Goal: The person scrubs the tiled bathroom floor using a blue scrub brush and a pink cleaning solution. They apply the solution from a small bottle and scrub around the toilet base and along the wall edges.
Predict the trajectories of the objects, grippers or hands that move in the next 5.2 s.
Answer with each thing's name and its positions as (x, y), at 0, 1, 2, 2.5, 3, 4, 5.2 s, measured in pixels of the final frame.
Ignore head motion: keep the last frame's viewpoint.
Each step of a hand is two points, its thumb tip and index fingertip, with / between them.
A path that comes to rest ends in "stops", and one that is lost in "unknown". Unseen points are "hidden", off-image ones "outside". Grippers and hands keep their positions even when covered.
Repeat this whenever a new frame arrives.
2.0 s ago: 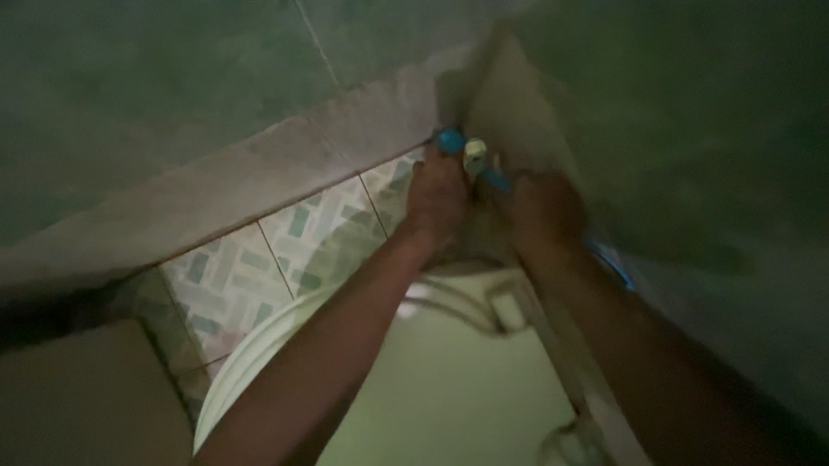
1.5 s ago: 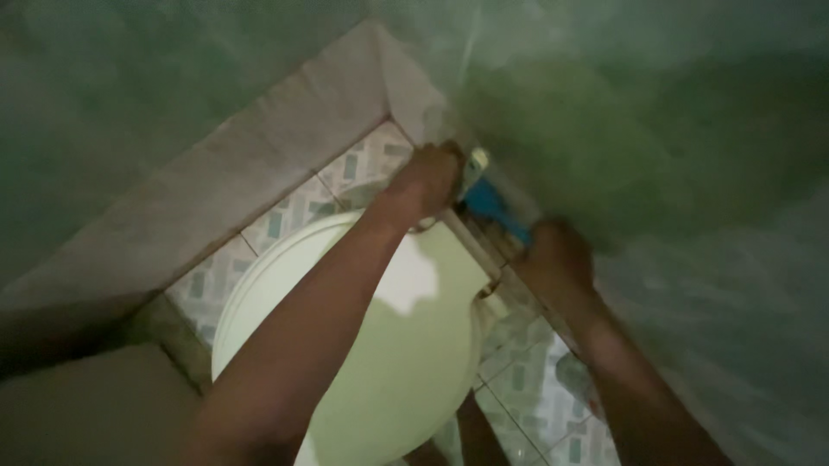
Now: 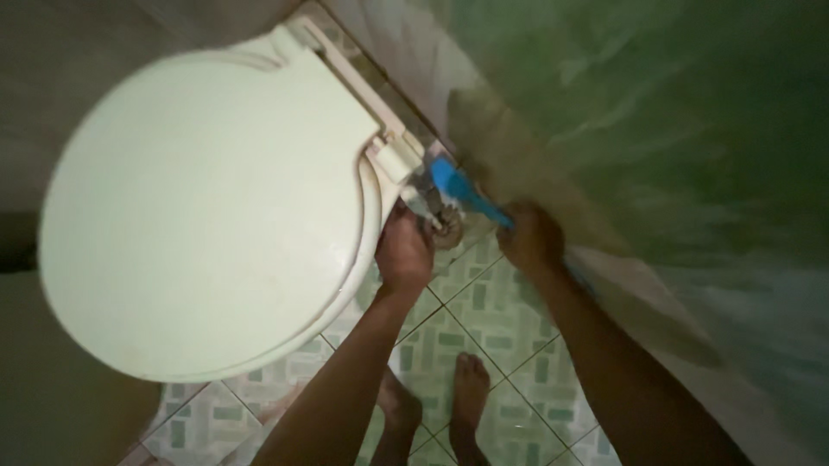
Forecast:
blue long-handled scrub brush: (499, 217) (470, 255) (481, 286) (452, 231) (492, 281) (480, 290) (412, 309)
white-handled toilet brush: (429, 214) (403, 188) (409, 220) (382, 221) (430, 219) (405, 275) (405, 275)
left hand: (425, 228)/(417, 210) (398, 205)/(384, 189) (406, 231)/(393, 220) (376, 219)/(370, 216) (429, 232)/(415, 223) (460, 228)/(451, 198) (377, 339)/(374, 333)
right hand: (502, 227)/(504, 213) (476, 277)/(480, 269) (475, 283)/(477, 297) (458, 243)/(464, 244) (489, 274)/(488, 283) (469, 285)/(467, 293) (425, 335)/(425, 318)

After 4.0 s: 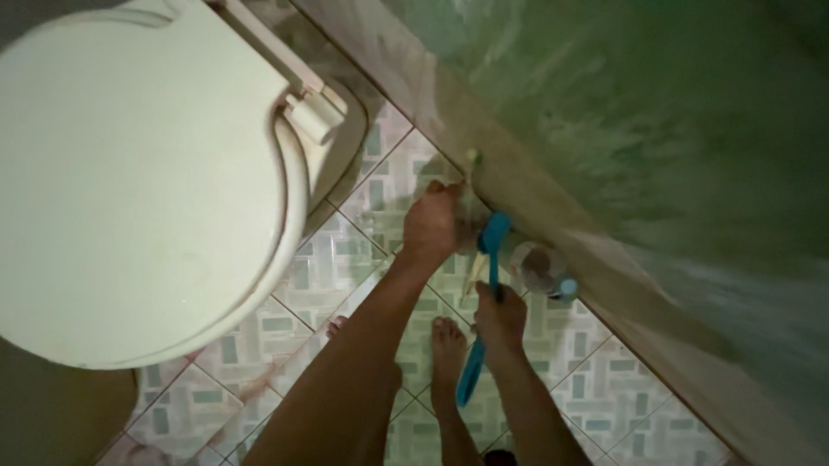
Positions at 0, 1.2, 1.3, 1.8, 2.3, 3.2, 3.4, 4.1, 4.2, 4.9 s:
blue long-handled scrub brush: (491, 291) (414, 311) (403, 323) (331, 402) (226, 366) (204, 165) (202, 163) (190, 164) (199, 166) (227, 146)
small clear bottle of pink cleaner: hidden (361, 334) (355, 348) (247, 433) (127, 447) (148, 243) (157, 237) (179, 230) (184, 233) (183, 209)
blue bottle cap with yellow top: hidden hidden (350, 354) (241, 441) (122, 451) (144, 248) (152, 242) hidden hidden hidden
left hand: (471, 222)/(462, 187) (375, 343)/(371, 336) (364, 360)/(361, 347) (259, 433)/(243, 424) (132, 442)/(123, 437) (154, 233)/(148, 235) (159, 224)/(155, 228) (182, 225)/(177, 231) (187, 222)/(182, 227) (182, 203)/(183, 213)
right hand: (479, 285)/(476, 294) (428, 342)/(429, 322) (422, 348)/(428, 325) (353, 428)/(361, 411) (237, 394)/(248, 362) (230, 203)/(224, 154) (231, 202)/(223, 153) (235, 205)/(208, 156) (238, 205)/(219, 157) (236, 173)/(255, 146)

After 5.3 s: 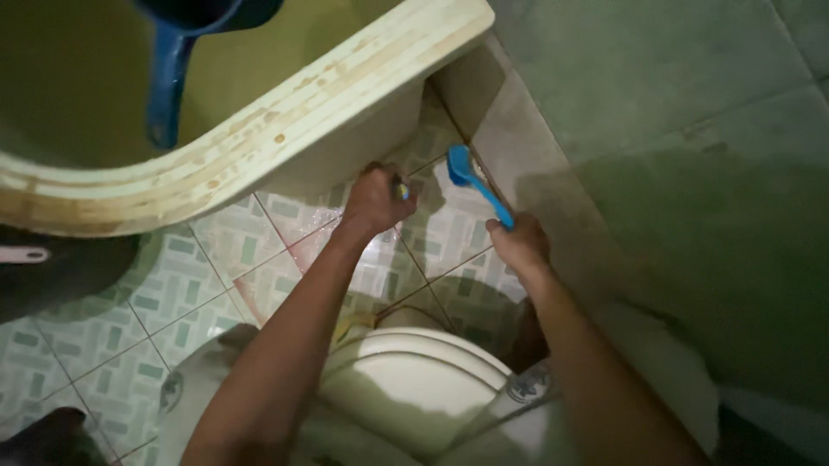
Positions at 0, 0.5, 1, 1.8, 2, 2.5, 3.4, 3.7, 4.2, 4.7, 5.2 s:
blue long-handled scrub brush: (490, 197) (477, 191) (494, 188) (500, 209) (500, 207) (502, 216) (481, 201) (484, 210) (497, 228) (512, 234) (508, 231)
small clear bottle of pink cleaner: (407, 193) (449, 217) (483, 223) (479, 241) (480, 236) (486, 247) (466, 243) (463, 242) (454, 235) (437, 245) (431, 239)
blue bottle cap with yellow top: (403, 192) (443, 203) (470, 203) (478, 196) (471, 193) (443, 206) (445, 208) (444, 207) (438, 204) (433, 209) (427, 204)
left hand: (414, 192)/(403, 185) (449, 224)/(448, 201) (472, 223)/(480, 192) (488, 213)/(459, 210) (479, 215)/(448, 203) (442, 225)/(447, 203) (479, 220)/(446, 207) (476, 216)/(444, 209) (470, 230)/(431, 204) (459, 238)/(422, 211) (453, 236)/(418, 205)
right hand: (489, 223)/(501, 232) (440, 267)/(472, 194) (466, 252)/(488, 227) (467, 260)/(488, 241) (465, 262)/(492, 236) (468, 262)/(491, 250) (451, 264)/(471, 253) (452, 260)/(473, 257) (468, 258)/(491, 275) (500, 266)/(515, 269) (496, 265)/(509, 269)

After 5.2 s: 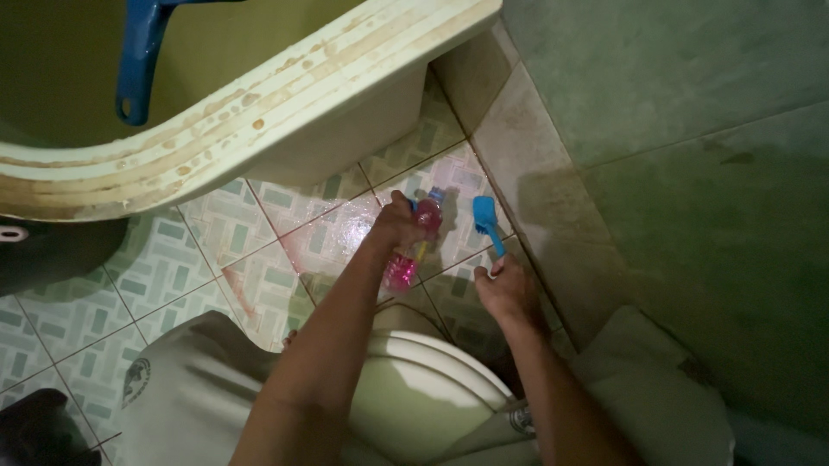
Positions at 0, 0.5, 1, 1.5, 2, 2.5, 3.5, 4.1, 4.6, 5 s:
blue long-handled scrub brush: (494, 237) (495, 235) (493, 232) (478, 224) (419, 218) (413, 211) (390, 228) (396, 222) (403, 218) (417, 222)
small clear bottle of pink cleaner: (416, 241) (413, 249) (388, 250) (361, 247) (309, 224) (316, 238) stops
blue bottle cap with yellow top: (412, 205) (390, 210) (367, 215) (345, 220) (279, 223) (275, 263) (268, 253) (275, 255) (282, 250) (285, 245)
left hand: (437, 239)/(404, 205) (436, 248)/(406, 212) (405, 252)/(371, 207) (373, 244)/(341, 210) (320, 220)/(278, 216) (318, 273)/(268, 247) (287, 250)/(279, 247) (291, 255)/(277, 244) (286, 246)/(277, 245) (312, 245)/(290, 219)
right hand: (480, 272)/(493, 277) (479, 268)/(495, 272) (477, 269)/(493, 274) (472, 263)/(484, 267) (427, 252)/(443, 225) (419, 241)/(434, 210) (400, 257)/(415, 224) (411, 252)/(425, 227) (416, 247)/(427, 225) (439, 249)/(448, 234)

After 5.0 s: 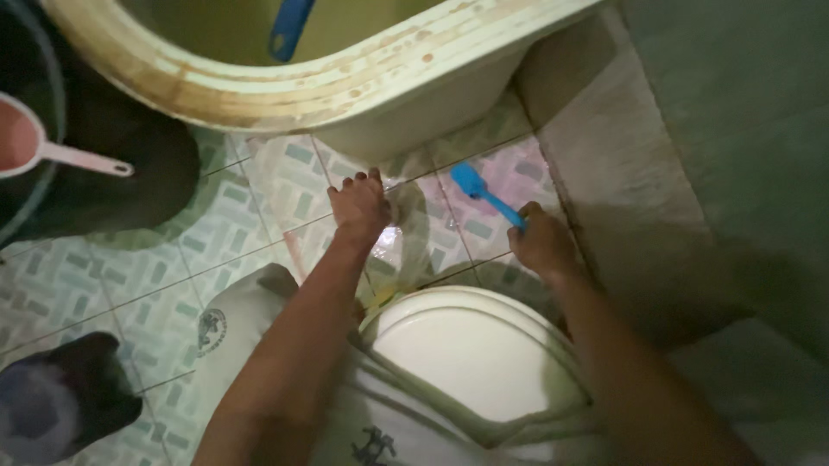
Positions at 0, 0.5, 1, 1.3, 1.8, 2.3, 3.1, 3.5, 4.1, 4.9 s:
blue long-handled scrub brush: (495, 202) (548, 190) (560, 170) (530, 112) (549, 125) (529, 198) (538, 169) (511, 204) (540, 262) (538, 206)
small clear bottle of pink cleaner: (379, 209) (379, 209) (379, 209) (379, 209) (379, 209) (379, 209) (379, 209) (379, 209) (380, 208) (430, 184)
left hand: (392, 209)/(375, 182) (533, 211)/(518, 177) (535, 183)/(530, 155) (535, 177)/(534, 146) (532, 179)/(540, 168) (540, 190)/(539, 181) (397, 191)/(398, 168) (377, 204)/(371, 175) (379, 200)/(373, 181) (429, 173)/(429, 166)
right hand: (513, 230)/(523, 217) (550, 231)/(557, 217) (565, 214)/(572, 195) (524, 152)/(536, 148) (555, 183)/(563, 154) (551, 235)/(550, 225) (538, 195)/(545, 194) (521, 227)/(529, 224) (542, 302)/(552, 297) (441, 205)/(458, 155)

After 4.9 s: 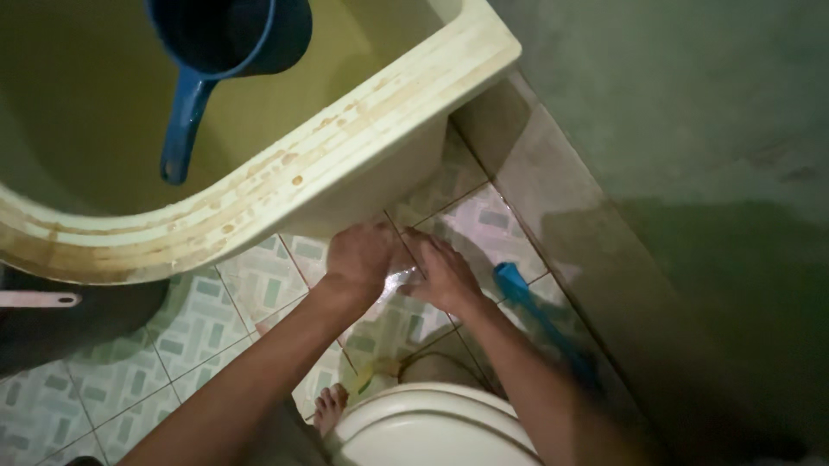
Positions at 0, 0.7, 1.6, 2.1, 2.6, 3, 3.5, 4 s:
small clear bottle of pink cleaner: (399, 256) (464, 226) (477, 196) (477, 183) (480, 186) (481, 182) (486, 191) (484, 183)
left hand: (382, 259)/(382, 251) (456, 201)/(432, 198) (453, 177)/(437, 163) (452, 179)/(438, 172) (444, 185)/(435, 181) (444, 187)/(433, 186) (446, 191)/(436, 187) (450, 168)/(445, 162)
right hand: (404, 287)/(411, 233) (458, 241)/(482, 211) (466, 194)/(487, 170) (466, 186)/(491, 180) (469, 191)/(493, 181) (469, 189)/(497, 183) (476, 199)/(504, 181) (476, 196)/(506, 175)

